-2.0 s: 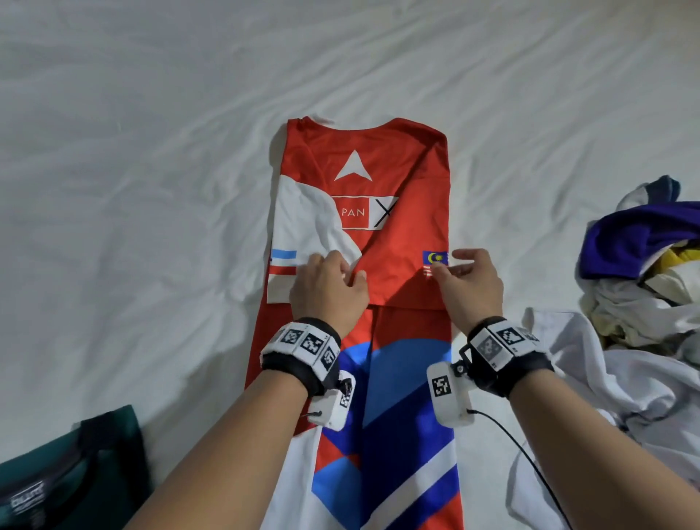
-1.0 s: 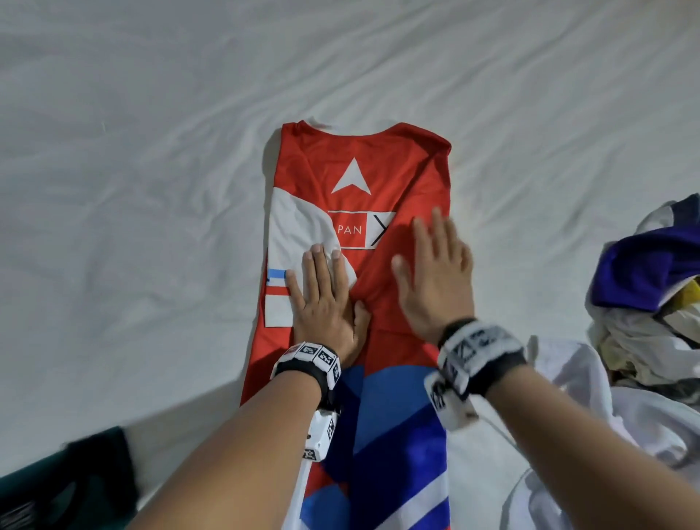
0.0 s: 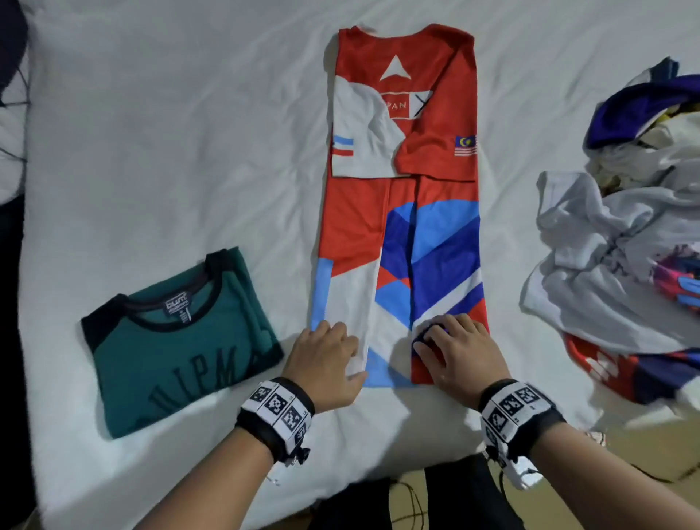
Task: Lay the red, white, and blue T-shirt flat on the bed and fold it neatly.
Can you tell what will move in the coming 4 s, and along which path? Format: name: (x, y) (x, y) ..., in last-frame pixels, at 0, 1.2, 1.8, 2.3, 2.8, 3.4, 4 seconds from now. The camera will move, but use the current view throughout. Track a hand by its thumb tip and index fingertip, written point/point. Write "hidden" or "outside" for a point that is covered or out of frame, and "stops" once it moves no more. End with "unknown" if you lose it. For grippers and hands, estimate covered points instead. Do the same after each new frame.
red, white and blue T-shirt: (402, 208) (403, 165) (402, 151) (406, 130) (405, 134) (410, 213) (413, 237)
left hand: (364, 376)/(350, 359) (331, 164)/(344, 157) (339, 104)/(351, 92) (384, 148)/(382, 116) (338, 184)/(326, 197) (335, 272)/(329, 282) (396, 321)/(389, 284)
right hand: (421, 346)/(428, 343) (481, 191)/(473, 176) (479, 116)/(466, 92) (407, 155)/(409, 134) (457, 186)/(473, 196) (492, 262)/(496, 269) (430, 323)/(432, 289)

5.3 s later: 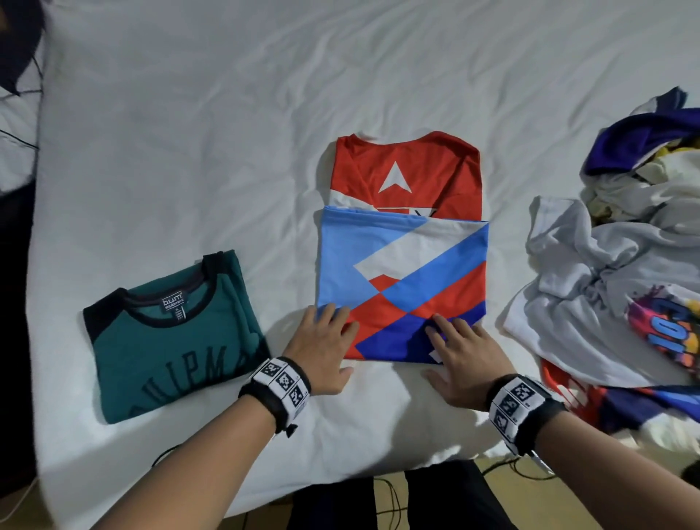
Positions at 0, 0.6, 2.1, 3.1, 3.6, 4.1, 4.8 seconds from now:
red, white and blue T-shirt: (404, 251) (405, 227) (405, 182) (404, 178) (411, 171) (467, 113) (380, 250)
left hand: (347, 370)/(344, 332) (336, 291)/(334, 294) (384, 170)/(376, 139) (427, 174)/(420, 184) (487, 177)/(473, 175) (432, 133)/(436, 131) (320, 284)/(306, 288)
right hand: (432, 377)/(440, 341) (475, 330)/(466, 310) (420, 172)/(429, 144) (463, 209)/(486, 204) (477, 206)/(484, 200) (448, 164)/(447, 144) (373, 303)/(367, 274)

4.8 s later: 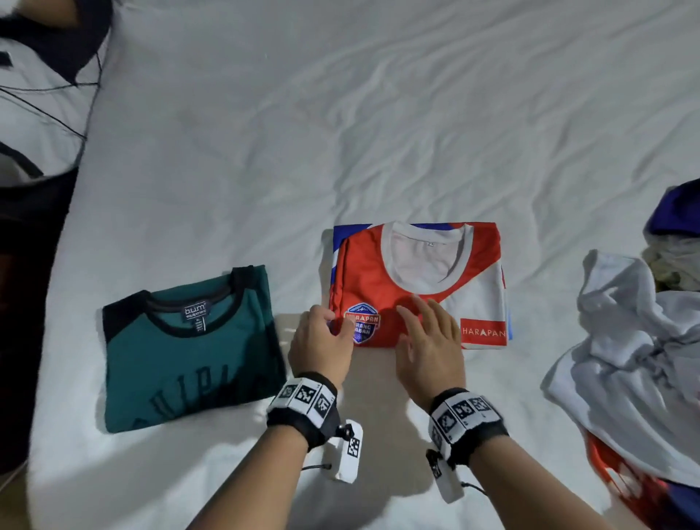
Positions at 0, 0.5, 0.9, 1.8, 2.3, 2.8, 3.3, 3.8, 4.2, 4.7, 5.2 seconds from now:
red, white and blue T-shirt: (419, 286) (416, 285) (419, 285) (422, 287) (362, 342) (98, 415) (132, 359) (148, 359) (143, 358) (141, 353) (138, 355)
left hand: (351, 314)/(336, 316) (321, 322)/(331, 322) (351, 258)/(341, 264) (352, 285)/(348, 261) (259, 319)/(274, 314) (26, 389)/(39, 383) (107, 367)/(94, 347) (122, 395)/(106, 371) (108, 315)/(97, 320) (100, 319)/(97, 317) (112, 379)/(107, 393)
right hand: (406, 343)/(403, 310) (451, 324)/(462, 296) (482, 257)/(490, 261) (469, 301)/(471, 283) (458, 321)/(444, 290) (245, 370)/(232, 335) (240, 357)/(259, 308) (262, 369)/(270, 356) (236, 302)/(261, 292) (255, 296)/(269, 266) (257, 344)/(269, 345)

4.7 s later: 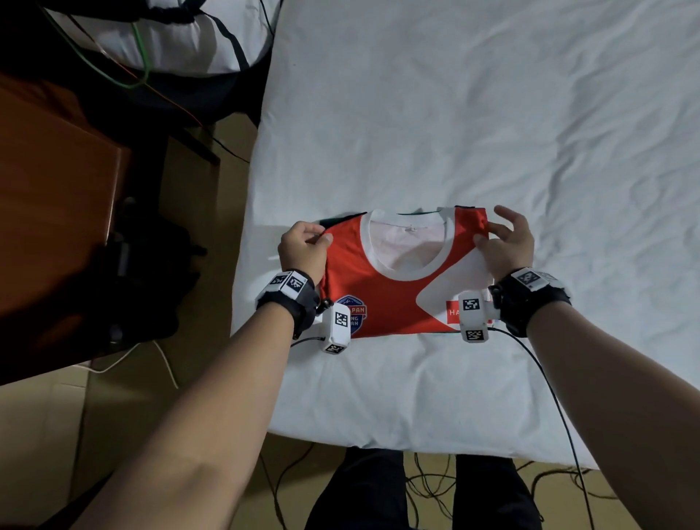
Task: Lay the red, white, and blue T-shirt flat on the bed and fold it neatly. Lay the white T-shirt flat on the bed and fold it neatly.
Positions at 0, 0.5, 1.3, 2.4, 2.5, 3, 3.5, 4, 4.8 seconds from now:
red, white and blue T-shirt: (405, 273) (405, 275) (428, 259) stops
white T-shirt with colorful print: outside outside outside outside outside (680, 334) (683, 337) outside outside
left hand: (327, 233)/(322, 230) (333, 291)/(323, 302) (366, 269)/(345, 232) outside outside outside outside outside outside
right hand: (482, 238)/(496, 211) (474, 284)/(481, 286) (415, 308)/(429, 275) outside outside outside outside unknown

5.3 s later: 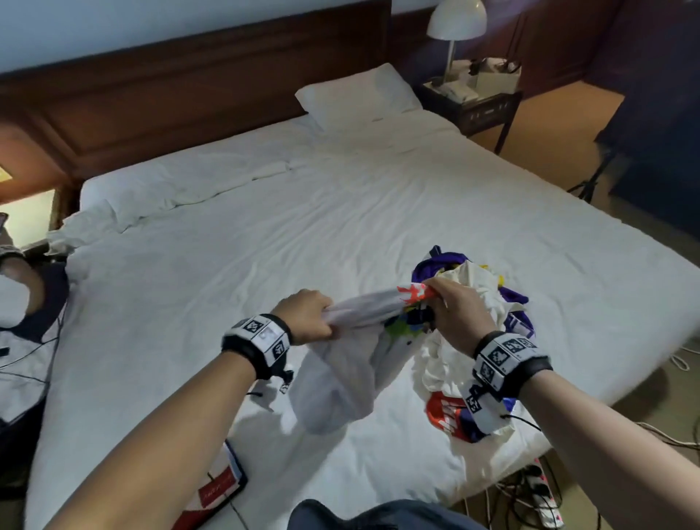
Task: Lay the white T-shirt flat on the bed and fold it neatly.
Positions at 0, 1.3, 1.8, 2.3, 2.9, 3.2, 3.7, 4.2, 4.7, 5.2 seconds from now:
white T-shirt with colorful print: (355, 350) (382, 358) (377, 365) (367, 356) (362, 373) (347, 347) (356, 365) (331, 369) (328, 387) (323, 404)
left hand: (333, 334)/(320, 327) (383, 302)/(375, 294) (387, 294)/(388, 296) (330, 288)/(346, 289) (340, 306)/(366, 312) (249, 271)/(261, 275) (299, 337)/(278, 351) (218, 316)/(215, 337) (241, 352)/(240, 359) (303, 362)/(298, 365)
right hand: (431, 297)/(424, 297) (401, 294)/(404, 303) (391, 315)/(386, 271) (406, 333)/(409, 322) (364, 344)/(366, 338) (416, 344)/(421, 353) (441, 322)/(428, 321) (429, 338)/(429, 336) (397, 331)/(398, 320) (332, 362)/(321, 368)

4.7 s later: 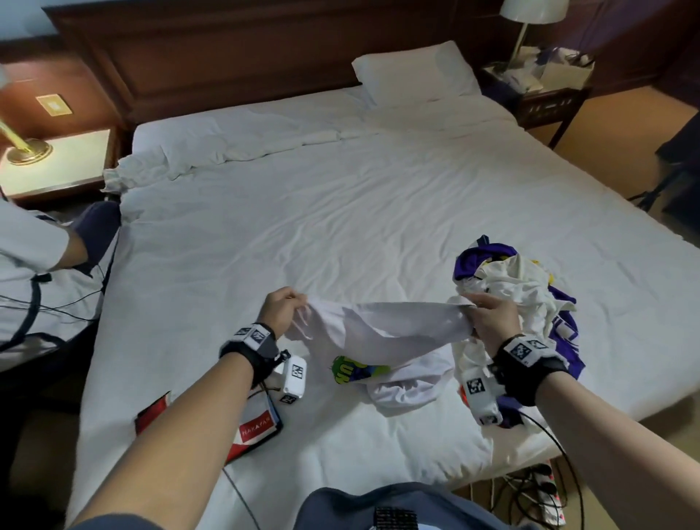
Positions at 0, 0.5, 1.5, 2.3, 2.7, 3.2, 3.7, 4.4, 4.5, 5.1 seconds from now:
white T-shirt with colorful print: (383, 350) (384, 362) (380, 363) (382, 203) (369, 138) (366, 293) (359, 324) (360, 332) stops
left hand: (303, 304)/(303, 310) (370, 321)/(366, 323) (310, 324)/(308, 330) (289, 79)/(297, 71) (258, 88)/(265, 80) (260, 366)/(272, 354) (267, 405)/(264, 409) (255, 413)/(249, 426) (255, 418)/(247, 431) (316, 407)/(293, 387)
right hand: (461, 307)/(461, 297) (398, 325)/(389, 329) (442, 319)/(440, 325) (483, 59)/(475, 51) (512, 70)/(505, 58) (488, 357)/(482, 343) (468, 389)/(480, 400) (473, 393)/(485, 404) (474, 399)/(487, 406) (411, 400)/(421, 379)

